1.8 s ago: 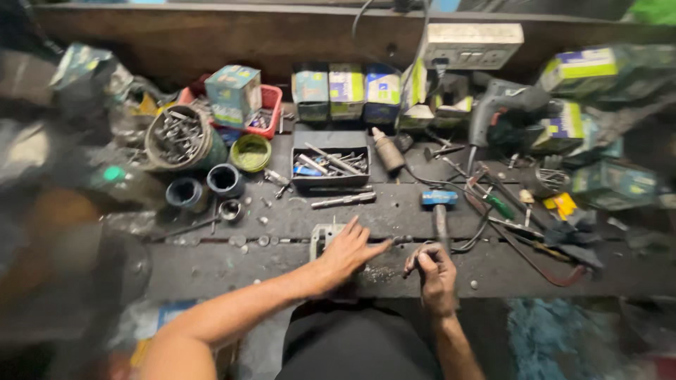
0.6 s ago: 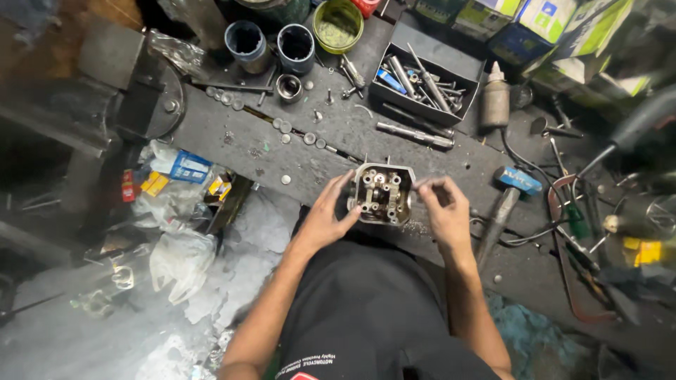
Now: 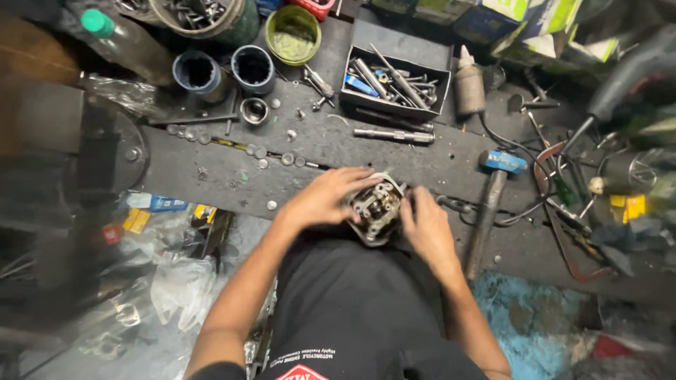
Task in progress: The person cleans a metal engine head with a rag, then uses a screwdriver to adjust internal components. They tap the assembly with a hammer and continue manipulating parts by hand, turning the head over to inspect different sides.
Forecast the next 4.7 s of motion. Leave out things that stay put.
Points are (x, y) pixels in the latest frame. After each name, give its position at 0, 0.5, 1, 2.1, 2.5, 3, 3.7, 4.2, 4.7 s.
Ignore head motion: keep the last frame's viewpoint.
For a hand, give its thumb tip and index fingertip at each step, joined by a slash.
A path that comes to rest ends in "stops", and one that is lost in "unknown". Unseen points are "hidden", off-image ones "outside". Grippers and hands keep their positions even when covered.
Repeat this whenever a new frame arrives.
metal engine cylinder head: (376, 209) (381, 198) (377, 199) (368, 199) (368, 201) (371, 200) (374, 197) (369, 191) (369, 191)
yellow-handled flat file: (586, 245) (586, 245) (586, 245) (586, 245) (586, 245) (586, 245) (586, 245) (586, 245) (574, 228)
left hand: (357, 222)/(377, 178) (365, 156)/(365, 144) (368, 195)/(371, 164) (316, 189)/(315, 182) (315, 188)/(313, 183) (315, 185)/(313, 179) (313, 180)/(313, 173) (309, 175)/(307, 172) (327, 160)/(325, 158)
right hand: (404, 200)/(411, 198) (403, 218)/(402, 212) (396, 210)/(401, 197) (387, 185)/(393, 184) (403, 196)/(382, 182) (400, 197)/(382, 176) (407, 199)/(396, 183) (585, 206)/(594, 201) (574, 219)/(582, 217)

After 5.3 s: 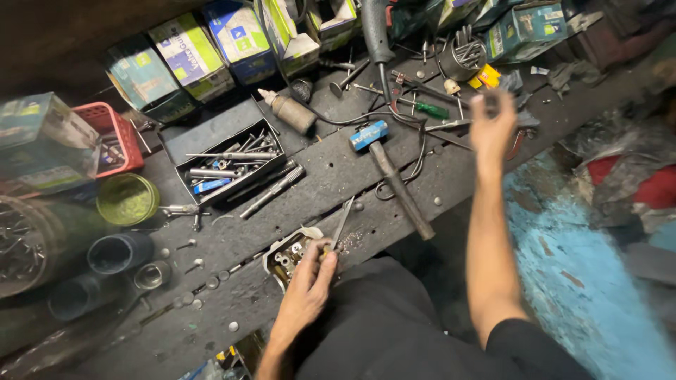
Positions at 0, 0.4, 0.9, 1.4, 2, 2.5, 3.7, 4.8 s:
blue-grey rag: (510, 100) (539, 89) (468, 134) (331, 189) (323, 183) (356, 130) (333, 188) (339, 144)
yellow-handled flat file: (336, 234) (314, 232) (315, 222) (315, 228) (298, 247) (307, 224) (322, 249) (295, 251)
small yellow box: (485, 77) (485, 77) (485, 77) (485, 77) (485, 77) (485, 77) (485, 77) (542, 96)
left hand: (334, 256)/(337, 246) (312, 257)/(314, 246) (314, 249)/(322, 242) (323, 231)/(337, 239) (327, 235)/(317, 230) (316, 238)/(316, 238) (331, 241)/(321, 237) (293, 264)/(279, 259)
right hand: (475, 92)/(484, 85) (559, 79)/(560, 80) (517, 134)/(489, 110) (350, 193)/(341, 189) (357, 183)/(340, 177) (374, 128)/(352, 116) (342, 189)/(325, 191) (543, 83)/(576, 67)

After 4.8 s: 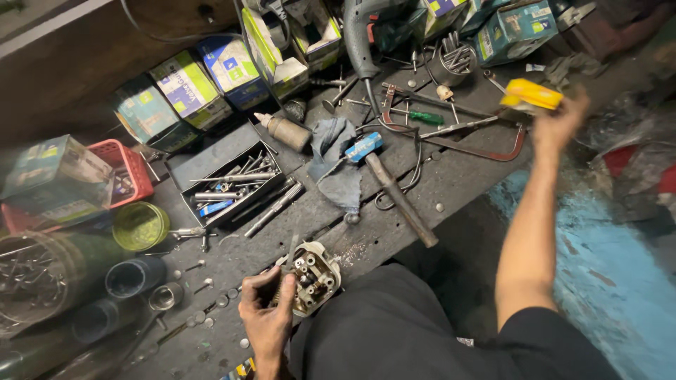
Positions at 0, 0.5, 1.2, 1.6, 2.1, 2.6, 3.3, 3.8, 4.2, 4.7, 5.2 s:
yellow-handled flat file: (287, 266) (290, 258) (205, 272) (173, 327) (201, 293) (221, 298) (199, 307) (228, 293) (258, 268) stops
small yellow box: (531, 97) (515, 201) (464, 233) (437, 250) (437, 250) (437, 250) (437, 250) (437, 250) hidden hidden hidden
green-handled screwdriver: (417, 116) (417, 116) (417, 116) (417, 116) (415, 106) (442, 92) (495, 160) (350, 198) (301, 214) (293, 222) (282, 221)
left hand: (290, 279)/(277, 274) (291, 274)/(279, 269) (208, 285)/(186, 278) (187, 307)/(176, 308) (207, 286)/(214, 278) (232, 287)/(233, 287) (177, 319)/(212, 304) (206, 297)/(239, 299) (233, 259)/(260, 265) (246, 252)/(271, 262) (242, 256)/(268, 265)
right hand: (533, 83)/(564, 65) (509, 175)/(533, 179) (396, 242)/(403, 238) (486, 180)/(505, 183) (442, 105)/(441, 92) (464, 96)/(467, 79) (570, 139)/(541, 139) (421, 180)/(393, 187) (359, 199)/(348, 197) (339, 209)/(332, 212) (330, 214)/(324, 215)

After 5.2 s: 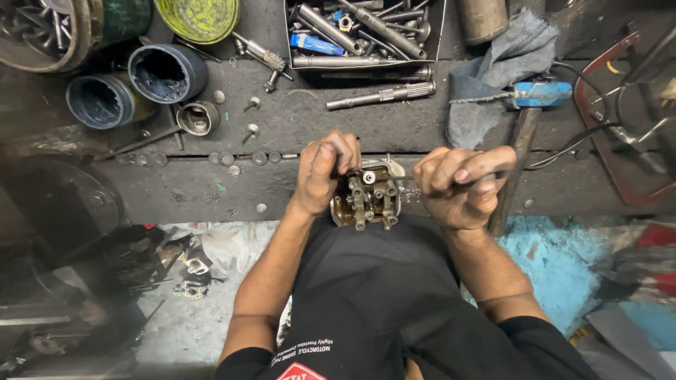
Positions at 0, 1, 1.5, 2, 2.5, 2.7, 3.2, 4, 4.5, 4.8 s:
yellow-handled flat file: (340, 171) (348, 180) (340, 180) (345, 181) (341, 188) (342, 185) (362, 175) (361, 170) (356, 161) (356, 154)
green-handled screwdriver: (454, 179) (441, 182) (451, 182) (451, 183) (470, 204) (475, 209) (476, 235) (480, 231) (492, 212) (500, 185)
left hand: (328, 147)/(342, 168) (345, 160)/(353, 176) (332, 161)/(343, 182) (336, 162)/(347, 184) (332, 181)/(331, 203) (333, 192)/(327, 206) (363, 232)/(342, 225) (351, 222)/(334, 221) (350, 188)/(338, 200) (346, 176)/(336, 194)
right hand: (491, 189)/(467, 173) (470, 188)/(446, 174) (501, 194)/(473, 177) (497, 188)/(468, 184) (496, 206)/(474, 206) (508, 208)/(481, 207) (507, 230)/(479, 231) (511, 222)/(486, 224) (535, 194)/(502, 205) (546, 154)/(505, 173)

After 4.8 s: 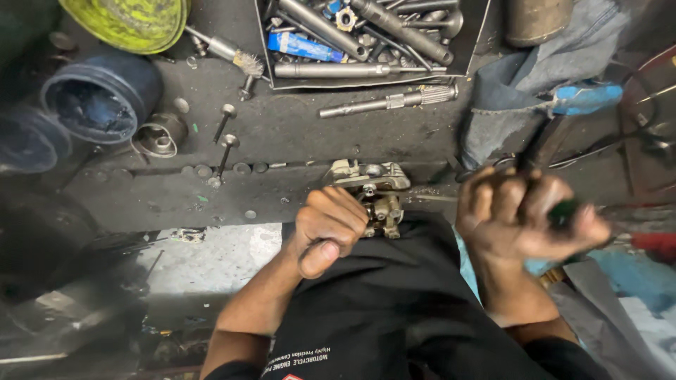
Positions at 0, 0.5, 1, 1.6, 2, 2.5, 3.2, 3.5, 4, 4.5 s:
green-handled screwdriver: (523, 211) (460, 286) (504, 211) (506, 174) (505, 164) (523, 200) (506, 264) (489, 260) (500, 269) (501, 265)
left hand: (339, 249)/(329, 250) (373, 246)/(356, 248) (389, 219)/(367, 230) (385, 211)/(361, 221) (386, 212)/(363, 221) (381, 209)/(365, 219) (362, 237)/(347, 241) (354, 229)/(344, 234) (350, 236)/(343, 241) (349, 237)/(342, 241)
right hand: (595, 206)/(536, 217) (495, 326)/(458, 300) (575, 214)/(502, 225) (581, 160)/(514, 181) (592, 150)/(533, 164) (606, 200)/(536, 208) (570, 290)/(511, 276) (540, 290)/(495, 271) (559, 299)/(506, 276) (563, 296)/(508, 274)

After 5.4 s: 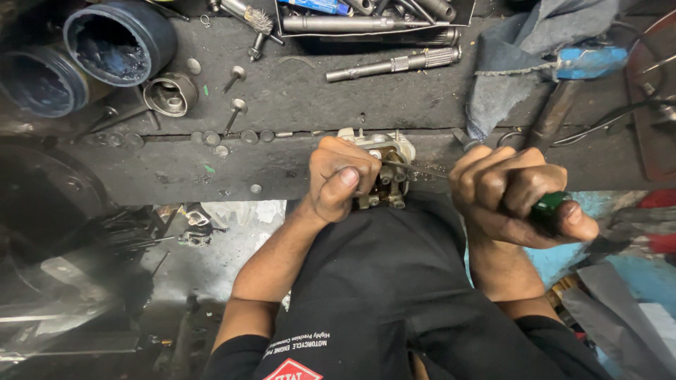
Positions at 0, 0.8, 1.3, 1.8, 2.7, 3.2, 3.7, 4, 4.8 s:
green-handled screwdriver: (512, 196) (512, 187) (510, 160) (463, 142) (523, 186) (507, 170) (475, 236) (454, 245) (444, 244)
left hand: (354, 173)/(347, 191) (352, 172)/(347, 195) (346, 177)/(341, 197) (341, 165)/(347, 191) (348, 170)/(349, 192) (360, 176)/(355, 197) (415, 271)/(391, 250) (422, 277)/(408, 254) (417, 296)/(419, 267)
right hand: (575, 212)/(525, 210) (577, 201)/(525, 203) (583, 159)/(523, 177) (520, 140)/(481, 161) (602, 202)/(535, 199) (553, 185)/(507, 196) (515, 273)/(488, 258) (445, 269)/(475, 265) (416, 273)/(472, 273)

